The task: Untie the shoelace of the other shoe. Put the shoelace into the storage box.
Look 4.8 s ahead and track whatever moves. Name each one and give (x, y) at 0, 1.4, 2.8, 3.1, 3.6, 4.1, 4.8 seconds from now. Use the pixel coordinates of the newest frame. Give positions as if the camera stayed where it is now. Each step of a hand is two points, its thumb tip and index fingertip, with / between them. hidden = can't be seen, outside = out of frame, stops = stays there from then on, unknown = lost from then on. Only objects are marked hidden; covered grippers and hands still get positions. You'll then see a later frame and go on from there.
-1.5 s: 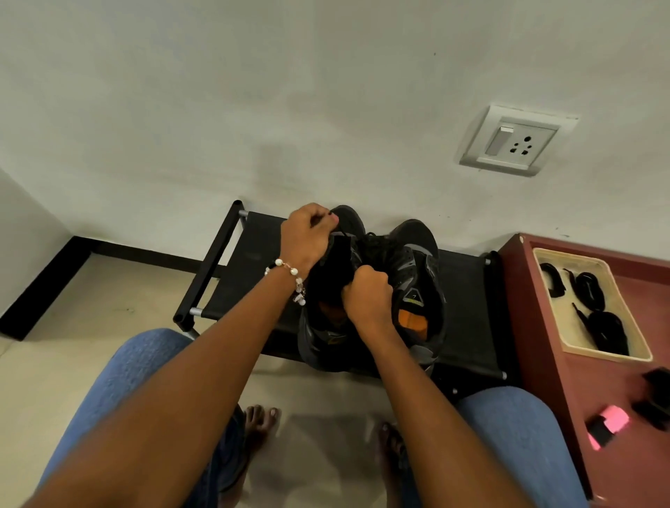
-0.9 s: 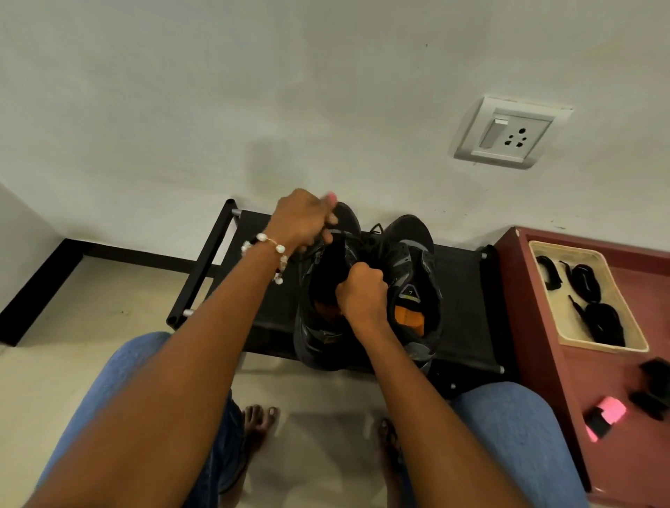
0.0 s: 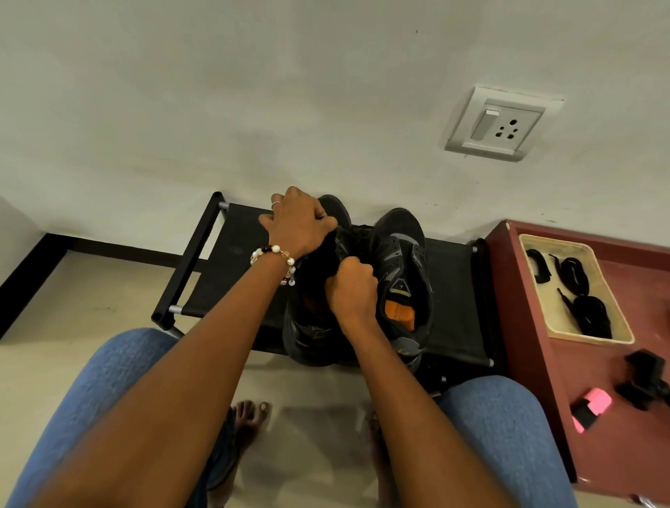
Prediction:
black shoelace: (339, 235) (318, 208) (331, 219) (362, 199) (355, 199) (401, 190) (366, 177)
left hand: (330, 222)/(323, 227) (318, 199)/(317, 200) (340, 223)/(340, 228) (338, 208)/(335, 222) (351, 180)/(356, 204) (346, 188)/(352, 205) (358, 176)/(377, 183)
right hand: (341, 272)/(348, 271) (339, 272)/(348, 271) (357, 209)/(361, 175) (379, 204)/(375, 208) (363, 202)/(373, 173) (443, 191)/(438, 197) (376, 196)/(370, 206)

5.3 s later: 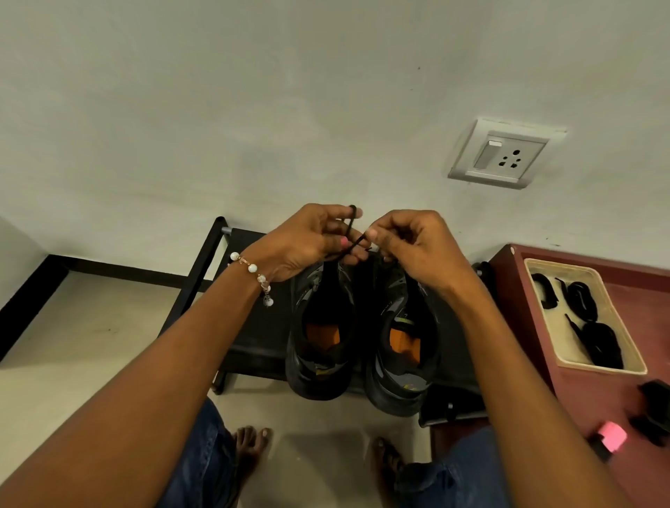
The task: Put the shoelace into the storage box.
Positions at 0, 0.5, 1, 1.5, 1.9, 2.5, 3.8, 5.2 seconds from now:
black shoelace: (352, 228) (359, 219) (368, 243) (343, 222) (370, 255) (336, 222) (363, 236) (383, 246)
left hand: (345, 243)/(360, 216) (358, 227)/(379, 207) (366, 254)/(386, 234) (344, 218)/(358, 207) (363, 259)/(394, 249) (333, 232)/(349, 234) (357, 233)/(374, 238) (376, 222)/(384, 247)
right hand: (367, 232)/(364, 237) (371, 236)/(365, 248) (390, 213)/(387, 222) (349, 275)/(345, 283) (386, 219)/(387, 229) (348, 257)/(347, 264) (382, 225)/(380, 231) (390, 229)/(378, 225)

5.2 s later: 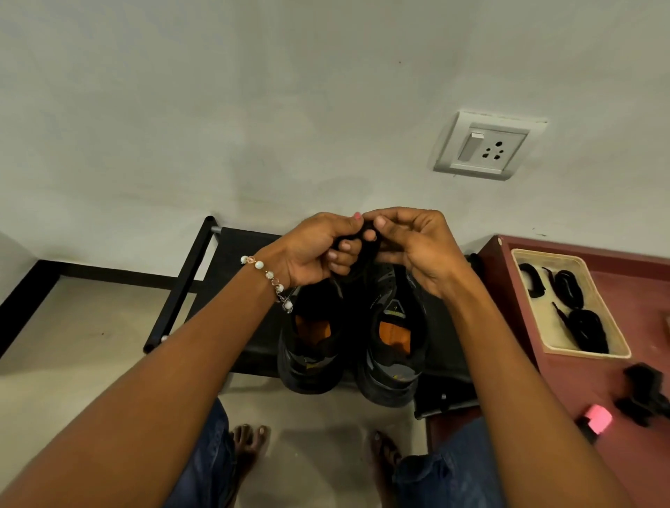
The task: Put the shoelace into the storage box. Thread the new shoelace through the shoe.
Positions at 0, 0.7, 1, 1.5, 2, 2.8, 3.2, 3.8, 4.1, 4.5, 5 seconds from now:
black shoelace: (367, 239) (530, 279) (575, 308) (549, 326) stops
black shoelace: (566, 288) (566, 288) (566, 288) (566, 288) (566, 288) (570, 281) (570, 242) (420, 239) (442, 246) (448, 289) (442, 293)
left hand: (362, 216)/(370, 240) (491, 241)/(488, 253) (501, 284)/(505, 285) (492, 289)/(497, 293) (487, 289)/(495, 291) (486, 268)/(492, 270) (488, 244)/(495, 242) (407, 220)/(404, 227) (380, 214)/(380, 213) (399, 215)/(399, 217) (389, 242)/(387, 244)
right hand: (376, 222)/(364, 219) (532, 268)/(527, 259) (587, 296)/(585, 293) (543, 310)/(537, 302) (558, 311)/(546, 297) (577, 289)/(581, 292) (561, 249)/(564, 261) (420, 246)/(428, 252) (475, 263)/(475, 265) (406, 224)/(407, 207) (395, 250)/(396, 248)

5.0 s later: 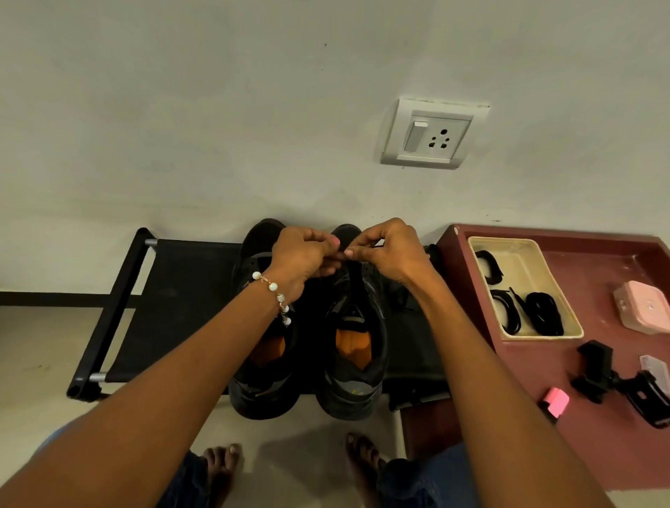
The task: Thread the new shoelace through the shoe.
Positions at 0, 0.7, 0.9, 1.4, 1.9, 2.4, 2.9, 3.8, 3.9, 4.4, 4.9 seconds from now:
black shoelace: (398, 293) (389, 315) (388, 316) (410, 284) (414, 297) (414, 296) (415, 296) (418, 295) (350, 261) (329, 211) (411, 262)
left hand: (339, 243)/(337, 245) (348, 276)/(336, 263) (346, 275)/(338, 263) (336, 262)/(334, 253) (338, 262)/(336, 256) (339, 255)/(334, 252) (332, 246)/(329, 259) (328, 270)/(315, 268) (337, 251)/(332, 259) (315, 171)/(323, 202) (364, 233)/(361, 236)
right hand: (346, 251)/(348, 249) (349, 259)/(348, 265) (342, 263)/(340, 269) (341, 270)/(339, 267) (360, 256)/(350, 260) (358, 271)/(345, 270) (358, 263)/(347, 258) (353, 265)/(352, 265) (353, 265)/(352, 266) (349, 267)/(359, 271) (377, 213)/(379, 237)

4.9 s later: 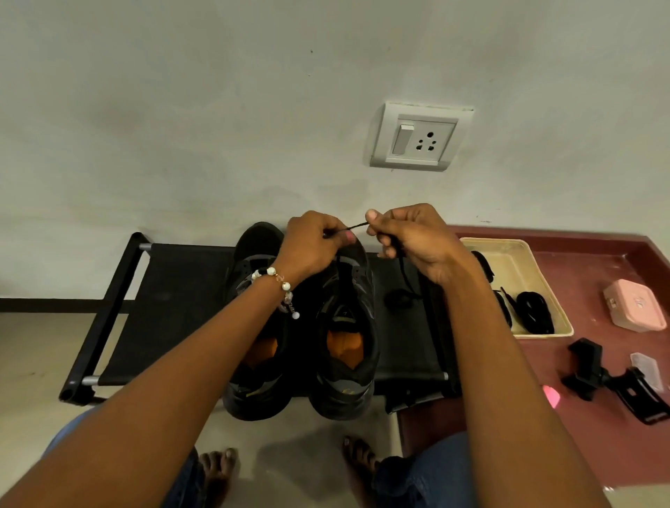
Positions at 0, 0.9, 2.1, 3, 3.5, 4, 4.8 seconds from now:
black shoelace: (400, 262) (363, 236) (355, 236) (353, 265) (356, 269) stops
left hand: (353, 234)/(352, 237) (299, 211)/(295, 205) (316, 222)/(317, 227) (347, 256)/(344, 260) (347, 268)/(343, 267) (348, 266)/(346, 266) (340, 266)/(333, 261)
right hand: (366, 214)/(369, 237) (392, 226)/(394, 240) (384, 241)/(382, 252) (344, 291)/(361, 279) (363, 297)/(359, 282) (359, 298)/(360, 283) (361, 266)/(362, 270)

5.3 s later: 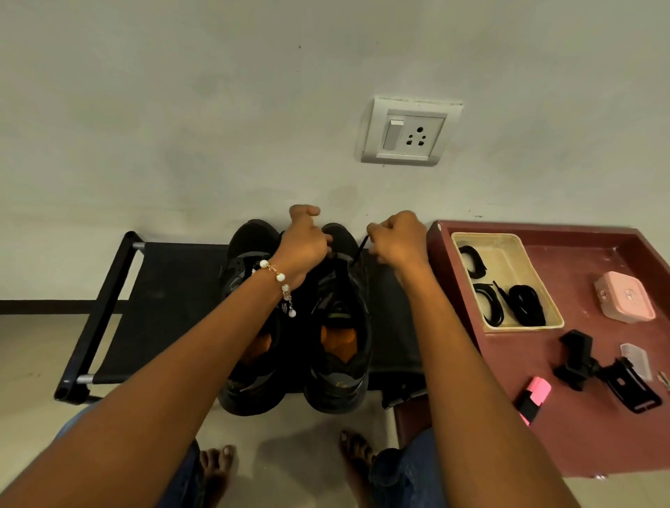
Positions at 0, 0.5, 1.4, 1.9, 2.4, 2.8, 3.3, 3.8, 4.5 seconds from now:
black shoelace: (362, 246) (347, 215) (344, 179) (375, 102) (315, 179) (350, 213) (369, 156) (386, 132) (351, 209)
left hand: (313, 237)/(319, 213) (337, 199)/(342, 195) (350, 119)/(351, 120) outside (261, 100)/(254, 94) (350, 289)/(323, 270) (347, 295)/(319, 282) (365, 196)/(380, 196) (345, 164)/(360, 176)
right hand: (370, 229)/(376, 244) (357, 192)/(352, 198) (332, 293)/(353, 262) (325, 194)/(340, 161) (362, 227)/(348, 237) (357, 218)/(344, 228) (386, 76)/(366, 96) (403, 39)/(379, 50) (319, 288)/(348, 278)

